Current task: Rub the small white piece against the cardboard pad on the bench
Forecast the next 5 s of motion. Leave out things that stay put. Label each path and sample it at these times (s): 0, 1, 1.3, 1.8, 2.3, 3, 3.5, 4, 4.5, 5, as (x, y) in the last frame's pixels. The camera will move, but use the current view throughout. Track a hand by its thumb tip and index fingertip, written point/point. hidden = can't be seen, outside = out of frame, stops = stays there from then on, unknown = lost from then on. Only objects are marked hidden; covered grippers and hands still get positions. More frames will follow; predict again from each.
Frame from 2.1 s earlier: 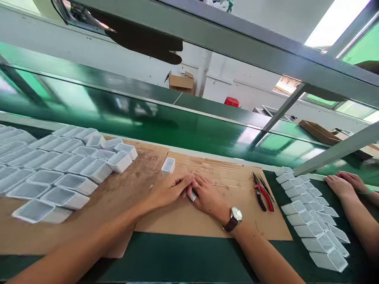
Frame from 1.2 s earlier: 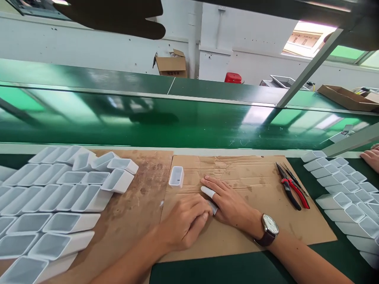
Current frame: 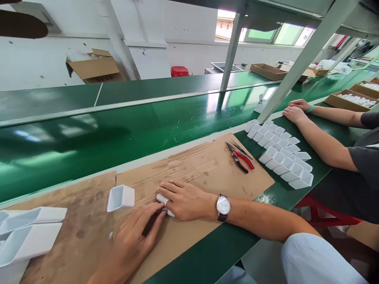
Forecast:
left hand: (161, 214)/(164, 206) (162, 215)/(166, 201) (165, 214)/(166, 197) (191, 258)/(177, 202) (195, 246)/(186, 205) (194, 240)/(183, 213) (181, 229)/(178, 216) (175, 229)/(176, 215) stops
right hand: (164, 208)/(166, 201) (172, 203)/(160, 199) (177, 193)/(166, 182) (181, 193)/(165, 181) (179, 181)/(169, 172) (180, 188)/(167, 185) (176, 194)/(164, 189) (169, 198)/(165, 190) stops

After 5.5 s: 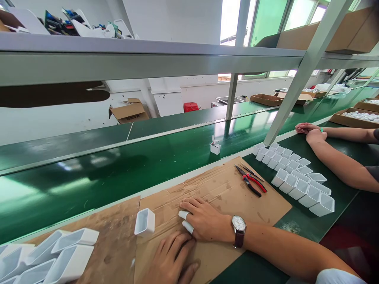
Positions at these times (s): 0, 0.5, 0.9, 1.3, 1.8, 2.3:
left hand: (192, 260)/(194, 242) (192, 260)/(194, 242) outside/(200, 253) (213, 279)/(202, 283) (213, 275)/(205, 279) (199, 263)/(193, 266)
right hand: (184, 225)/(181, 216) (186, 223)/(182, 216) (189, 221)/(181, 215) (199, 218)/(185, 216) (195, 215)/(181, 213) (195, 215)/(180, 213)

